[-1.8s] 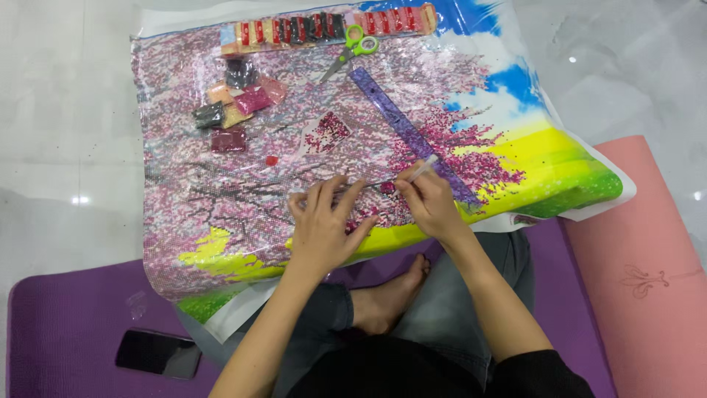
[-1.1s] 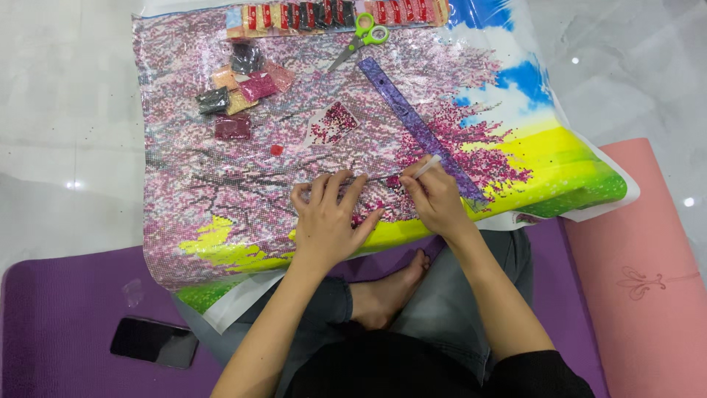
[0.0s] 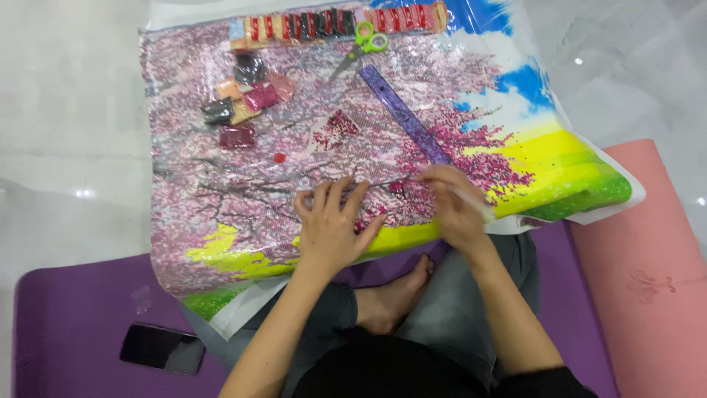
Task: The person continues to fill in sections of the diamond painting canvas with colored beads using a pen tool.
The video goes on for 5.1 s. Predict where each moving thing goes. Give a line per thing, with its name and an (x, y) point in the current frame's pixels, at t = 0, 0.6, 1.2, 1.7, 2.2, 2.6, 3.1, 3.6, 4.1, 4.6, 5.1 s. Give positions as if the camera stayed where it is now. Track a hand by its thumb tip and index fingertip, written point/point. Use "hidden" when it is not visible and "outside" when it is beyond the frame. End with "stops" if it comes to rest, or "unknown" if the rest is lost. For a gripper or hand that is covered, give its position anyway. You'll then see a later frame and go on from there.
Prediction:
white diamond painting pen: (462, 195) (482, 240) (429, 263) (431, 261) (491, 233) (568, 264) (466, 190) (381, 193) (379, 198) (440, 188) (451, 196)
purple ruler: (422, 138) (413, 139) (390, 144) (392, 146) (429, 139) (421, 138) stops
clear tray of pink beads: (334, 132) (334, 132) (334, 132) (334, 132) (334, 132) (336, 147) (345, 208) (330, 231) (330, 234) (355, 237) (360, 237)
left hand: (384, 220)/(365, 186) (383, 216)/(367, 186) (406, 221)/(403, 192) (404, 199)/(406, 191) (360, 160)/(323, 115) (356, 168)/(332, 129) (369, 231)/(341, 179) (353, 245)/(322, 193) (355, 247)/(326, 192) (386, 256)/(353, 199) (395, 255)/(365, 199)
right hand: (434, 181)/(421, 180) (470, 230)/(461, 220) (415, 246)/(407, 237) (418, 242)/(410, 236) (482, 208)/(481, 206) (543, 220)/(532, 201) (401, 205)/(367, 211) (322, 229)/(318, 221) (324, 234)/(323, 223) (373, 226)/(374, 243) (387, 237)/(383, 245)

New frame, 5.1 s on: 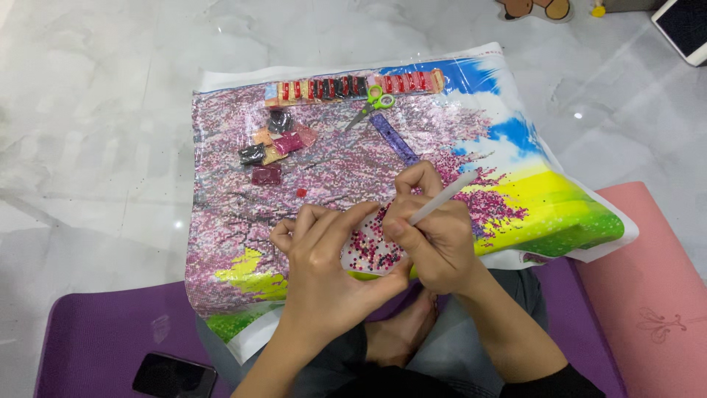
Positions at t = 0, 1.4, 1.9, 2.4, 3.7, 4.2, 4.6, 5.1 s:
white diamond painting pen: (440, 199) (515, 192) (497, 199) (434, 204) (450, 203) (487, 254) (445, 285) (426, 286)
purple ruler: (422, 170) (422, 170) (422, 170) (422, 170) (422, 170) (426, 171) (415, 178) (405, 182)
clear tray of pink beads: (373, 243) (330, 182) (336, 180) stops
left hand: (401, 257)/(378, 208) (344, 194)/(324, 170) (375, 238)/(374, 219) (379, 240)/(376, 226) (378, 239)/(373, 224) (378, 241)/(372, 226) (396, 252)/(392, 220) (414, 249)/(417, 221)
right hand: (394, 225)/(392, 241) (519, 179)/(514, 186) (488, 196)/(466, 208) (417, 213)/(410, 222) (423, 213)/(413, 222) (473, 242)/(471, 232) (437, 276)/(431, 263) (420, 274)/(412, 263)

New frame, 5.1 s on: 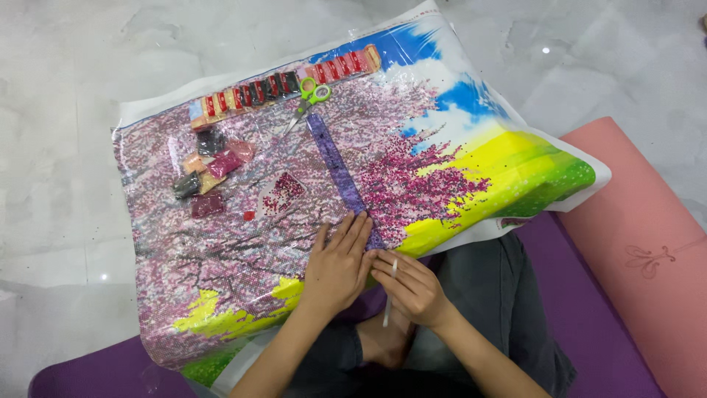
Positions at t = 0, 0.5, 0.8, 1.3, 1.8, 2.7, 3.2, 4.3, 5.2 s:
white diamond painting pen: (390, 292) (389, 297) (399, 296) (443, 245) (433, 208) (384, 147) (361, 166) (368, 153) (405, 126)
purple ruler: (346, 185) (342, 185) (344, 187) (373, 166) stops
clear tray of pink beads: (282, 195) (282, 195) (282, 195) (282, 195) (283, 197) (319, 172) (318, 175) (319, 173) (316, 178)
left hand: (375, 251)/(372, 220) (373, 250)/(370, 222) (365, 254)/(365, 219) (298, 217)/(258, 179) (302, 212)/(270, 186) (331, 193)/(309, 155) (333, 191)/(312, 158) (331, 190)/(311, 158) (330, 214)/(317, 172)
right hand: (381, 280)/(372, 270) (385, 281)/(373, 273) (391, 286)/(380, 277) (437, 223)/(429, 223) (410, 171)/(398, 149) (345, 152)/(338, 165) (333, 169)/(333, 179) (340, 156)/(337, 170) (396, 122)/(384, 133)

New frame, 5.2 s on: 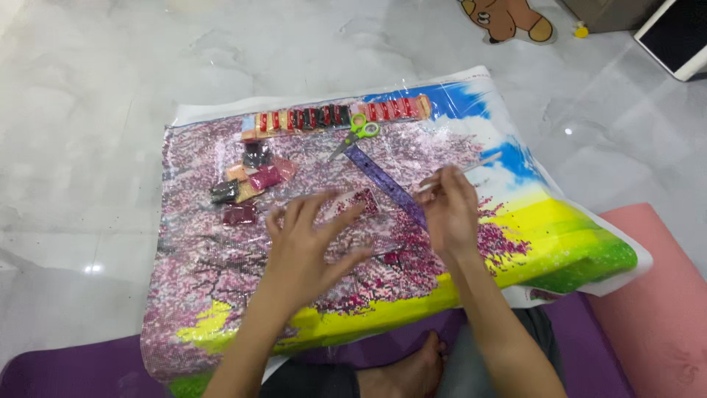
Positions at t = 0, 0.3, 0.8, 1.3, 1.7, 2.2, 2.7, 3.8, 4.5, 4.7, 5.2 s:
white diamond painting pen: (458, 175) (431, 229) (409, 241) (410, 241) (410, 242) (410, 242) (473, 288) (427, 347) (411, 346) (410, 347) (429, 350)
purple ruler: (409, 207) (409, 207) (409, 207) (409, 207) (409, 207) (409, 207) (409, 207) (376, 228) (372, 228) (372, 225) (377, 231)
clear tray of pink beads: (355, 207) (355, 207) (355, 207) (355, 207) (355, 207) (355, 207) (355, 207) (324, 230) (318, 235) stops
left hand: (370, 249)/(365, 203) (373, 313)/(363, 282) (373, 313)/(362, 286) (375, 314)/(365, 284) (376, 313)/(365, 286) (376, 311)/(365, 284) (376, 316)/(366, 285) (335, 249)/(320, 194) (393, 307)/(388, 274) (401, 304)/(388, 276) (378, 296)/(385, 260)
right hand: (449, 169)/(435, 178) (405, 243)/(400, 255) (389, 257)/(391, 270) (390, 258)/(388, 263) (389, 259)/(389, 264) (389, 259)/(389, 267) (442, 253)/(423, 252) (400, 333)/(402, 322) (401, 332)/(390, 320) (402, 331)/(390, 321) (418, 333)/(407, 320)

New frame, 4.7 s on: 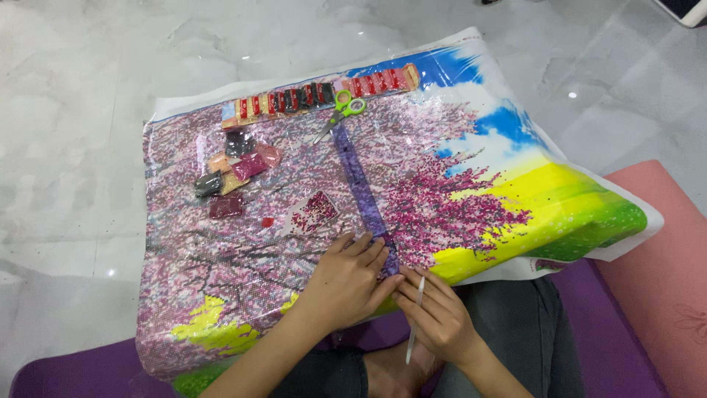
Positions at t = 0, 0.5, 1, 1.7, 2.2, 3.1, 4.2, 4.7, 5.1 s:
white diamond painting pen: (414, 321) (433, 322) (485, 282) (422, 157) (388, 174) (374, 184) (477, 175) (434, 202) (409, 214)
purple ruler: (368, 202) (374, 208) (407, 194) stops
clear tray of pink beads: (312, 213) (312, 213) (312, 213) (332, 181) (334, 194) (330, 197) (346, 202) stops
left hand: (402, 279)/(387, 252) (377, 272)/(382, 235) (334, 226)/(294, 182) (352, 202)/(325, 166) (355, 207)/(331, 174) (353, 206)/(329, 173) (333, 205)/(346, 196) (342, 199)/(335, 199) (360, 263)/(357, 254)
right hand: (405, 306)/(392, 297) (421, 307)/(409, 294) (473, 263)/(468, 257) (399, 151)/(365, 161) (363, 182)/(356, 197) (349, 190)/(350, 204) (486, 166)/(469, 188) (410, 209)/(399, 230) (389, 231)/(389, 243)

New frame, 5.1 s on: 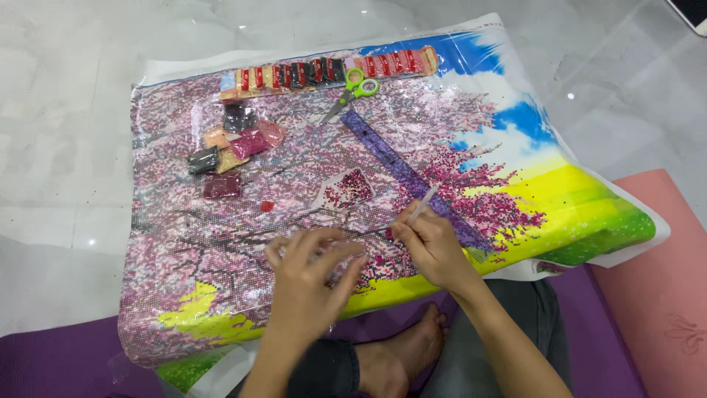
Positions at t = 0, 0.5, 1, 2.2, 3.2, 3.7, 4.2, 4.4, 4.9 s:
white diamond painting pen: (419, 209) (414, 213) (413, 215) (429, 292) (487, 285) (497, 317) (431, 339) (424, 333) (426, 329)
purple ruler: (415, 184) (415, 184) (415, 184) (415, 184) (412, 186) (408, 197) (374, 201) stops
clear tray of pink beads: (346, 191) (346, 191) (346, 191) (346, 191) (346, 191) (346, 191) (316, 204) (310, 206) (310, 206)
left hand: (365, 261)/(362, 250) (340, 251)/(344, 250) (342, 251)/(340, 249) (350, 258)/(346, 262) (348, 259)/(345, 263) (316, 232)/(287, 177) (331, 224)/(311, 165) (380, 276)/(386, 237) (412, 286)/(396, 251)
right hand: (396, 226)/(395, 239) (392, 231)/(394, 240) (392, 234)/(388, 239) (386, 305)/(407, 273) (444, 277)/(464, 257) (471, 293)/(469, 282) (402, 317)/(400, 305) (399, 311)/(396, 297) (415, 304)/(400, 291)

